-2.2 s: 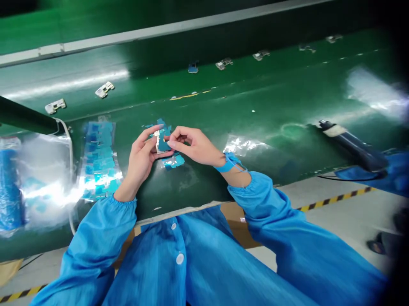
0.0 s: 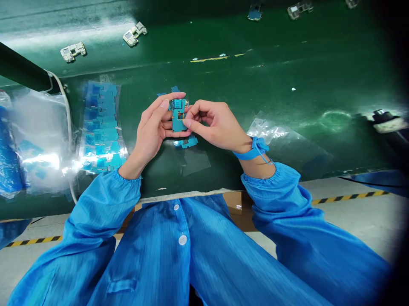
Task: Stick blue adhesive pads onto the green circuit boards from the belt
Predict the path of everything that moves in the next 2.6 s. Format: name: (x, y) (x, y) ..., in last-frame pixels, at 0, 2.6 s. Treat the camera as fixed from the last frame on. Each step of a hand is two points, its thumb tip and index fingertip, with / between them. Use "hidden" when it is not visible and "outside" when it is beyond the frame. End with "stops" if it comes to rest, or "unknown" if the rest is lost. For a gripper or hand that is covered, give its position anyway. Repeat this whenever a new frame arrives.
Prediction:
small circuit board with metal shields: (179, 115) (205, 12)
small circuit board with metal shields: (73, 52) (92, 49)
left hand: (168, 99)/(182, 97) (109, 51)/(96, 42)
right hand: (183, 125)/(190, 125) (200, 110)/(202, 101)

